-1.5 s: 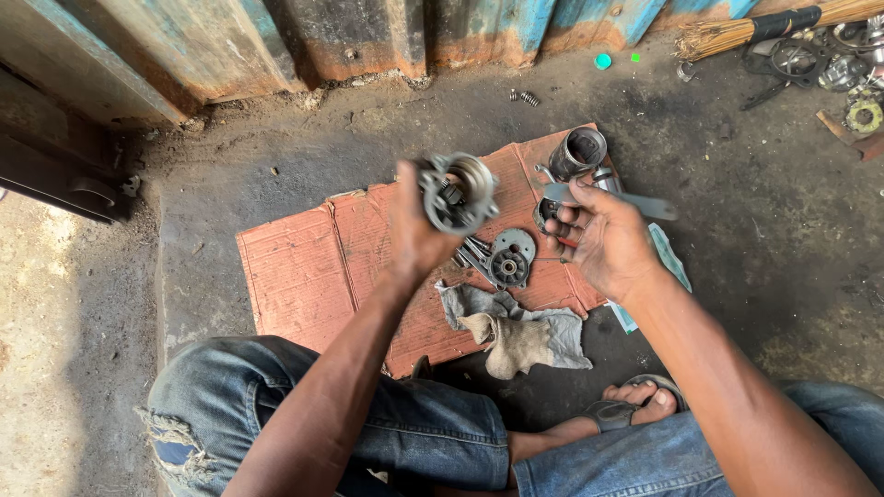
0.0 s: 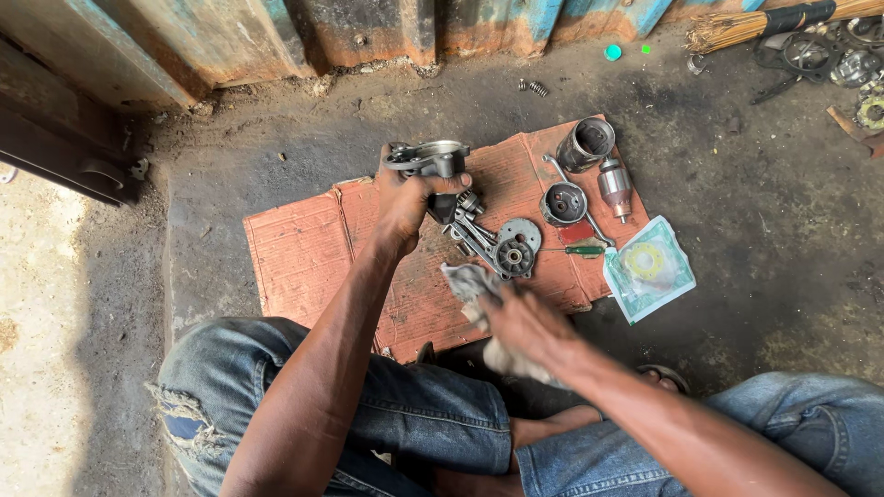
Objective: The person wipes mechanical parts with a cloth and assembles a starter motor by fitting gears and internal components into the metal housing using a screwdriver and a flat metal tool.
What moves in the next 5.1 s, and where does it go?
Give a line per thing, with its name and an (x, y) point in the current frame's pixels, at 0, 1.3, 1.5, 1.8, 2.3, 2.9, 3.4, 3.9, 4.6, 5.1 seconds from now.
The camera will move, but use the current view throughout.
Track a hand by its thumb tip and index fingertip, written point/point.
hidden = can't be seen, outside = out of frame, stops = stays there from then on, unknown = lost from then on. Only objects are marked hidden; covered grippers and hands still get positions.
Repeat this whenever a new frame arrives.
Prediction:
cone-shaped metal starter housing: (432, 168) (403, 178) (394, 187) (376, 203) (371, 234) stops
dirty cloth rag: (495, 324) (516, 342) (516, 342) (516, 342) (516, 342) (484, 322) (483, 223) (489, 222) (500, 209) (482, 231)
grey metal bearing plate: (517, 248) (517, 248) (517, 248) (519, 245) (529, 225) (467, 218) (488, 216) (482, 204) (494, 237) (480, 222)
left hand: (465, 181)/(421, 153) (417, 174)/(413, 165) (400, 188)/(397, 182) (405, 250)/(352, 182) (461, 166)/(484, 188) (424, 154)/(506, 191) (459, 178)/(493, 194) (454, 155)/(490, 179) (473, 193)/(513, 197) (430, 155)/(483, 179)
right hand: (491, 311)/(496, 304) (587, 219)/(600, 188) (516, 274)/(514, 216) (506, 272)/(509, 210) (559, 165)/(527, 180) (514, 369)/(475, 325) (480, 257)/(479, 230) (497, 260)/(503, 226) (510, 232)/(502, 219) (520, 265)/(508, 250)

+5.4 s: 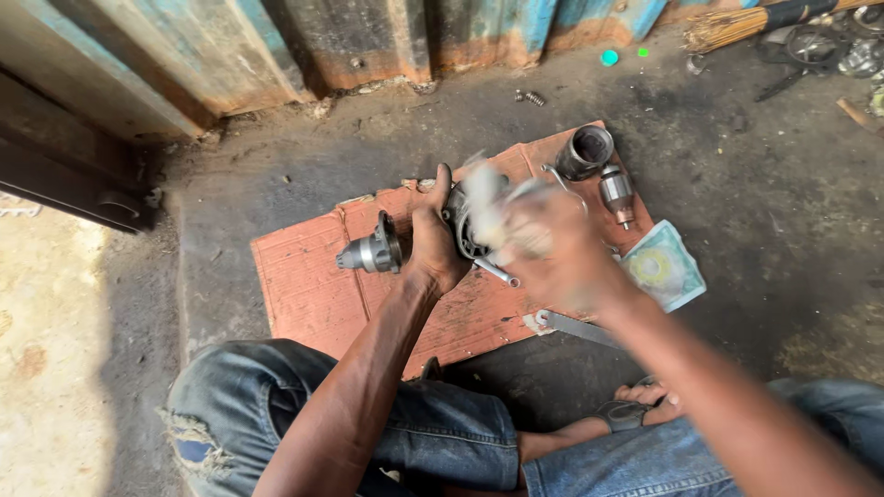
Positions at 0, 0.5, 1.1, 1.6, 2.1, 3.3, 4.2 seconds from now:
dirty cloth rag: (497, 210) (490, 291) (520, 265) (506, 314) (498, 252) (503, 252) (492, 282)
grey metal bearing plate: (467, 224) (485, 218) (475, 213) (484, 218) (477, 221) (492, 238) (490, 247)
left hand: (437, 162)/(494, 171) (469, 180)/(502, 182) (455, 179)/(498, 172) (469, 192)/(507, 183) (458, 179)/(498, 191) (500, 183)/(523, 213) (494, 204)/(514, 224)
right hand: (512, 250)/(513, 216) (492, 283)/(484, 263) (512, 258)/(503, 232) (500, 259)/(485, 255) (516, 259)/(493, 234) (501, 247)/(509, 238) (492, 234)/(496, 231)

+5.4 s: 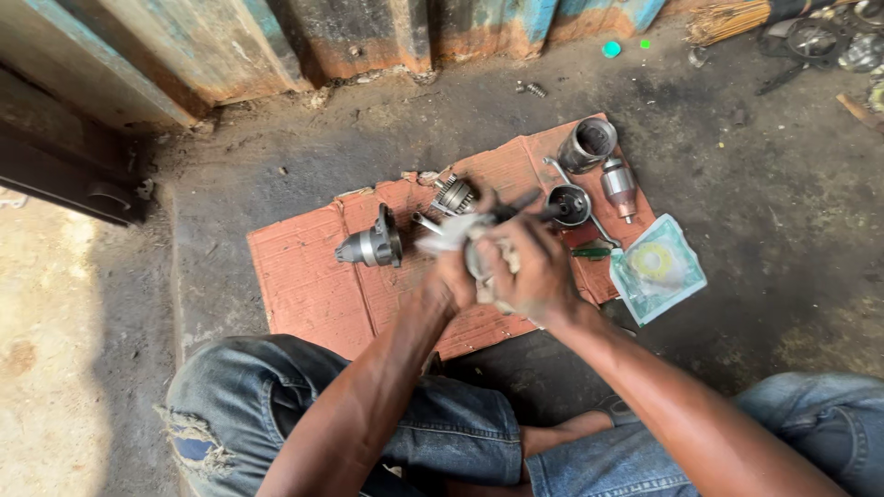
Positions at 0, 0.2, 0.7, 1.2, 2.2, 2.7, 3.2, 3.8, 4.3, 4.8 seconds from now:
dirty cloth rag: (477, 242) (530, 265) (511, 268) (529, 261) (502, 237) (563, 240) (505, 219) (518, 374) stops
grey metal bearing plate: (479, 253) (503, 261) (495, 245) (503, 245) (492, 242) (509, 250) (473, 242) (449, 209) (475, 220) (488, 225)
green-handled screwdriver: (588, 251) (588, 251) (588, 251) (588, 251) (588, 251) (588, 251) (588, 251) (588, 251) (577, 259) (581, 185)
left hand: (481, 204)/(527, 206) (507, 213)/(541, 220) (500, 209)/(533, 217) (495, 204)/(533, 207) (494, 198)/(520, 207) (493, 197)/(549, 211) (461, 190)/(505, 200) (427, 177)/(450, 168) (456, 197)/(477, 184) (471, 184)/(482, 197)
right hand: (481, 241)/(490, 234) (531, 206)/(539, 205) (508, 221)/(521, 221) (527, 207)/(538, 199) (513, 219)/(522, 221) (562, 192)/(573, 184) (479, 255)/(477, 231) (492, 312)/(502, 301) (593, 262)/(582, 249) (582, 179)/(577, 174)

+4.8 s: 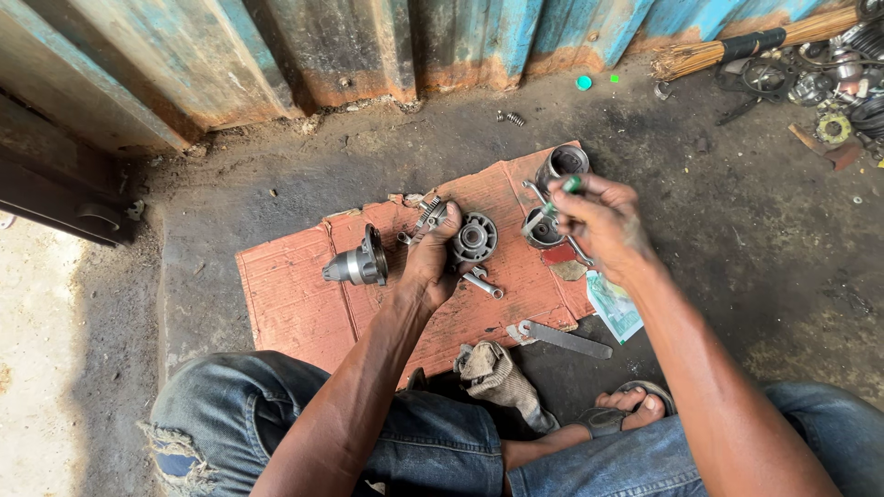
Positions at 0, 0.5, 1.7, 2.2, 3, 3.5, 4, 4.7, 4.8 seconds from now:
grey metal bearing plate: (471, 242) (487, 237) (488, 240) (485, 241) (482, 235) (483, 234) (478, 234) (493, 248) (496, 251)
green-handled screwdriver: (555, 202) (551, 193) (537, 198) (543, 198) (526, 216) (542, 214) (546, 210) (550, 208) (547, 196)
left hand: (454, 202)/(465, 215) (463, 211)/(494, 213) (468, 213)/(496, 207) (466, 213)/(491, 205) (466, 215)/(486, 201) (475, 216)/(489, 200) (464, 218)/(478, 202) (477, 224)/(497, 212) (482, 228)/(500, 215)
right hand: (557, 197)/(553, 193) (551, 184)/(553, 181) (530, 198)/(533, 194) (540, 189)/(539, 189) (519, 212)/(516, 207) (507, 226)/(528, 202) (517, 231)/(533, 203) (573, 160)/(542, 168) (558, 168)/(538, 176)

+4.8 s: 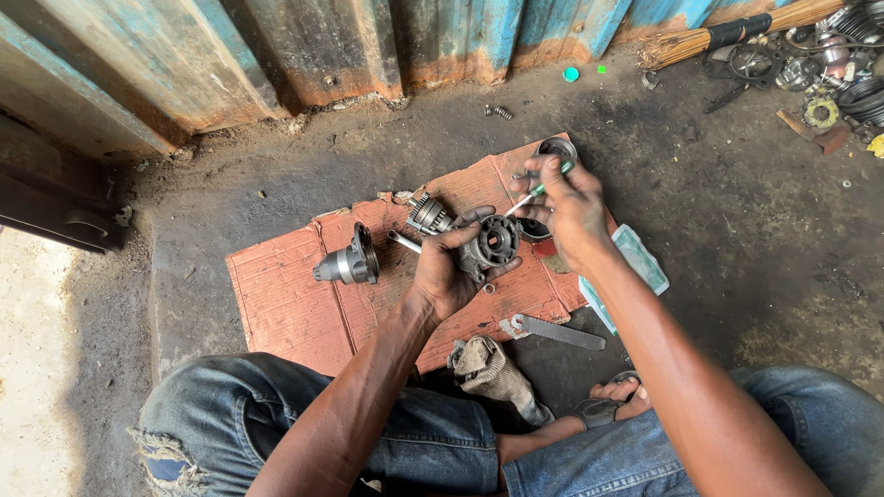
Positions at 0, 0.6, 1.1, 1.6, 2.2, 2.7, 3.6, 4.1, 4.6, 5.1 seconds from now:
grey metal bearing plate: (490, 246) (490, 245) (489, 244) (484, 240) (479, 239) (449, 231) (472, 229) (448, 211) (476, 233) (479, 235)
green-handled screwdriver: (539, 189) (536, 192) (533, 193) (528, 200) (533, 204) (494, 241) (525, 222) (483, 259) (514, 234) (548, 205)
left hand: (475, 223)/(493, 210) (478, 227)/(487, 209) (478, 226)/(485, 210) (461, 214)/(484, 203) (473, 222)/(482, 199) (426, 201)/(449, 205) (399, 186)/(478, 195) (382, 183)/(442, 184) (437, 194)/(483, 200) (457, 208)/(487, 196)
right hand: (550, 161)/(530, 170) (532, 175)/(522, 188) (523, 181)/(513, 188) (539, 183)/(529, 189) (546, 176)/(534, 192) (459, 258)/(458, 228) (527, 236)/(493, 192) (499, 267)/(466, 218) (501, 263)/(492, 184) (544, 175)/(530, 194)

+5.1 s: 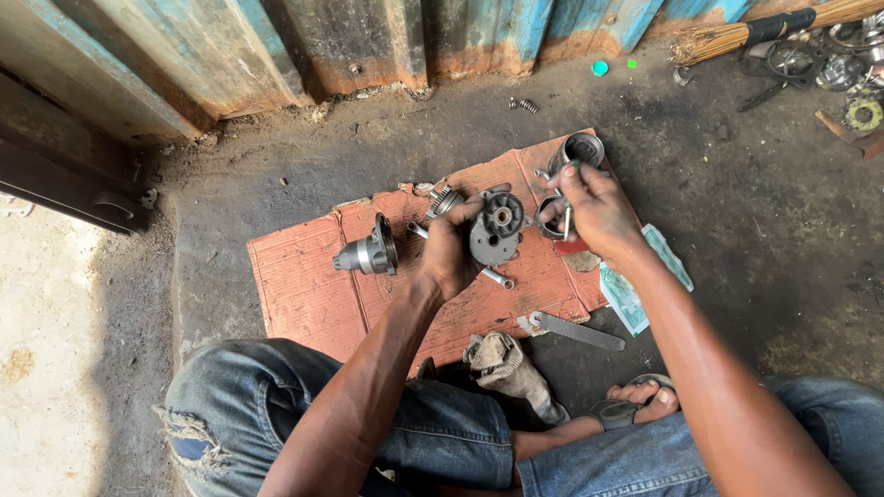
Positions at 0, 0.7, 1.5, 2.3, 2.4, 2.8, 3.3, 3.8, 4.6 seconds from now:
grey metal bearing plate: (497, 228) (472, 218) (477, 234) (469, 226) (469, 225) (461, 225) stops
green-handled screwdriver: (569, 200) (546, 193) (527, 202) (524, 212) (523, 213) (514, 218) (514, 220) (516, 220) (502, 237)
left hand: (477, 200)/(507, 189) (448, 186)/(484, 170) (455, 191)/(502, 211) (444, 195)/(493, 187) (440, 204)/(489, 187) (436, 210)/(471, 193) (428, 209)/(464, 198) (429, 215)/(465, 199) (432, 215)/(466, 192)
right hand: (567, 169)/(551, 188) (535, 192)/(535, 191) (504, 212)/(521, 201) (504, 224)/(516, 211) (501, 225)/(512, 213) (491, 226)/(503, 218) (491, 227)/(501, 220) (490, 225)/(501, 220) (481, 241)/(486, 241)

